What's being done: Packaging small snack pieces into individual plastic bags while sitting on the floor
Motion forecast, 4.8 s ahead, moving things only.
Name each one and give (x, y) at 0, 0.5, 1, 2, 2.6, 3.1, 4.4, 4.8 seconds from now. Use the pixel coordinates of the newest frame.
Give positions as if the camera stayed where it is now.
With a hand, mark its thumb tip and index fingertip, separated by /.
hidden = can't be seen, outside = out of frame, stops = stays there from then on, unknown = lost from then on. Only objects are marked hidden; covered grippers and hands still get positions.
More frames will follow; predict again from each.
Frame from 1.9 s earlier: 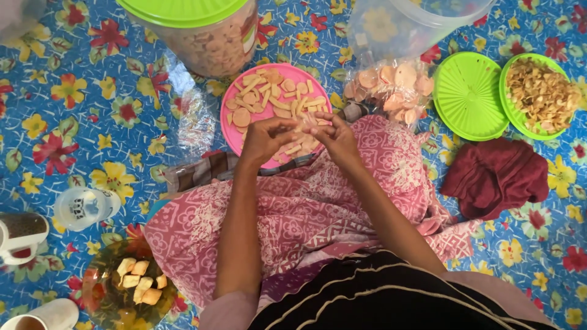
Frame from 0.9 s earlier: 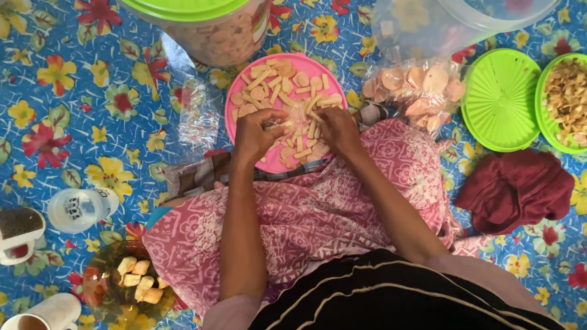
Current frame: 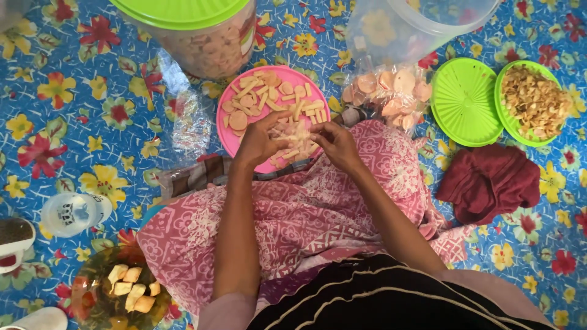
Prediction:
small clear zip bag: (292, 136) (294, 139) (291, 140) (293, 143) (299, 151) (369, 119) (399, 101) (399, 101)
left hand: (294, 146)/(296, 111) (295, 147)/(294, 122) (291, 134)/(291, 132) (301, 128)/(300, 120) (298, 136)/(298, 142) (257, 125)/(261, 117) (192, 128)/(175, 118) (188, 125)/(185, 123)
right hand: (311, 136)/(310, 128) (308, 136)/(309, 128) (299, 135)/(303, 118) (299, 134)/(300, 129) (310, 151)/(311, 148) (391, 123)/(388, 116) (336, 136)/(334, 126) (334, 134)/(332, 125)

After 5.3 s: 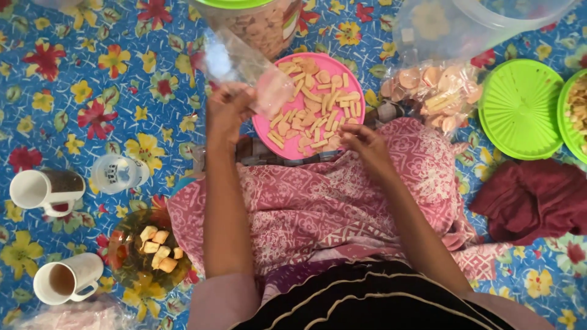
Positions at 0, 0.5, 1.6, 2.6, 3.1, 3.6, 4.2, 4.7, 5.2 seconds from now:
small clear zip bag: (257, 78) (303, 111) (319, 116) (325, 135) (312, 146) (317, 143) (325, 131) (305, 103) (299, 96)
left hand: (253, 90)/(245, 90) (295, 125)/(274, 104) (286, 111)/(287, 102) (317, 136)/(319, 123) (327, 151)/(321, 150) (327, 152)/(319, 145) (332, 148)/(329, 126) (302, 112)/(298, 98) (298, 102)/(292, 90)
right hand: (344, 137)/(343, 127) (337, 133)/(336, 129) (348, 125)/(355, 128) (341, 140)/(347, 135) (333, 152)/(337, 146) (346, 150)/(332, 154) (346, 146)/(336, 141) (343, 109)/(337, 100) (329, 103)/(323, 95)

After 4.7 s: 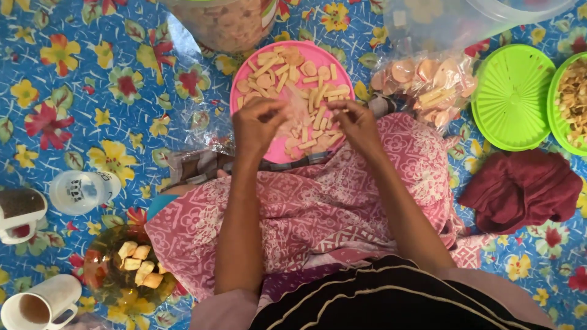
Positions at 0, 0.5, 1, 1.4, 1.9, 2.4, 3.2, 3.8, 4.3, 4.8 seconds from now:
small clear zip bag: (293, 108) (287, 101) (296, 117) (311, 132) (309, 128) (295, 98) (274, 78) (288, 93) (288, 106) (301, 118)
pale yellow snack stick: hidden (313, 94) (321, 112) (315, 129) hidden hidden hidden hidden hidden hidden
pale yellow snack stick: hidden hidden hidden hidden hidden hidden hidden (325, 103) (331, 112) (329, 115)
left hand: (291, 118)/(285, 104) (285, 108)/(278, 95) (293, 123)/(295, 109) (308, 137)/(311, 120) (310, 134)/(311, 118) (297, 112)/(250, 76) (272, 95)/(240, 69) (283, 107)/(260, 76) (283, 118)/(263, 85) (297, 136)/(294, 100)
right hand: (335, 113)/(328, 103) (317, 100)/(311, 92) (329, 115)/(333, 106) (328, 132)/(329, 123) (323, 131)/(326, 126) (321, 105)/(324, 105) (307, 106)/(305, 93) (334, 110)/(332, 100) (346, 121)/(343, 111) (344, 120)/(340, 111)

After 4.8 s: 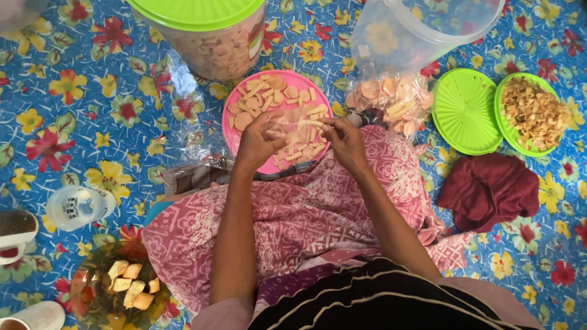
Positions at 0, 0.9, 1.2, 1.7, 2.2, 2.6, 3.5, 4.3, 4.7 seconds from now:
small clear zip bag: (288, 126) (293, 116) (295, 115) (293, 111) (290, 116) (293, 120) (283, 104) (286, 113) (297, 124)
pale yellow snack stick: (313, 123) (296, 120) hidden hidden hidden hidden hidden hidden hidden
left hand: (286, 142)/(281, 111) (295, 130)/(288, 111) (290, 116)/(288, 106) (293, 119)/(264, 80) (291, 131)/(263, 88) (297, 136)/(291, 118) (282, 118)/(271, 98) (283, 128)/(278, 105) (297, 139)/(293, 113)
right hand: (325, 127)/(321, 119) (312, 118)/(309, 115) (307, 119)/(310, 113) (318, 118)/(322, 115) (311, 125)/(325, 103) (313, 120)/(325, 90) (310, 113)/(302, 104) (323, 120)/(323, 116) (320, 125)/(321, 117)

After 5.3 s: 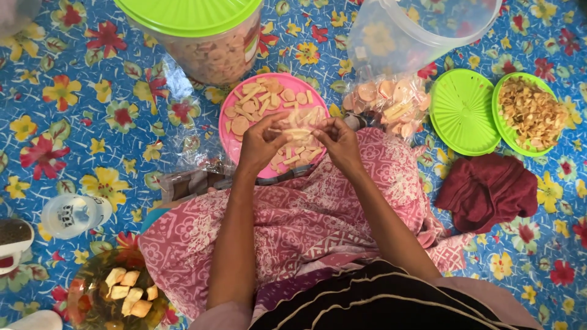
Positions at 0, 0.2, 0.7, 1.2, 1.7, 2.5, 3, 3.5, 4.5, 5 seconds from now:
small clear zip bag: (299, 126) (294, 128) (292, 141) (290, 144) (292, 145) (365, 131) (404, 113) stops
small clear zip bag: hidden hidden hidden hidden hidden hidden hidden (219, 145) (251, 130) (274, 152)
left hand: (292, 139)/(286, 112) (293, 138)/(271, 96) (290, 139)/(290, 123) (295, 127)/(290, 121) (289, 126)/(288, 130) (274, 130)/(274, 122) (233, 126)/(233, 116) (217, 145)/(218, 134) (238, 128)/(239, 120) (270, 151)/(272, 146)
right hand: (315, 132)/(320, 124) (314, 133)/(319, 125) (300, 140)/(305, 126) (299, 137)/(300, 134) (306, 145)/(307, 143) (401, 130)/(396, 126) (390, 129)/(391, 120) (324, 146)/(320, 138) (316, 147)/(312, 140) (288, 153)/(286, 141)

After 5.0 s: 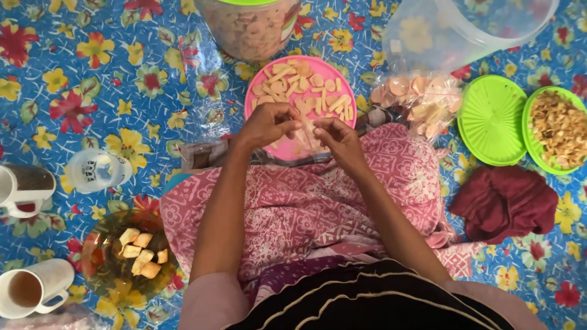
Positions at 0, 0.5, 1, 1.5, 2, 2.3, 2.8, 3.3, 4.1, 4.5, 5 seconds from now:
small clear zip bag: (303, 128) (307, 151) (310, 140) (321, 132) (318, 131) (319, 126) (324, 126) (316, 140) (323, 139) (300, 94) (299, 94)
left hand: (299, 127)/(302, 122) (305, 145)/(306, 146) (275, 120)/(277, 121) (243, 106)/(236, 95) (321, 122)/(325, 116) (325, 121)/(325, 118) (321, 130)/(317, 129) (322, 140)/(323, 138) (331, 146)/(332, 132) (296, 96)/(291, 85) (296, 94)/(293, 81)
right hand: (317, 131)/(316, 120) (318, 144)/(317, 141) (336, 141)/(337, 133) (345, 134)/(344, 126) (327, 128)/(325, 123) (322, 123)/(321, 124) (323, 134)/(327, 133) (332, 146)/(324, 147) (337, 146)/(333, 138) (340, 126)/(337, 118) (316, 121)/(310, 113)

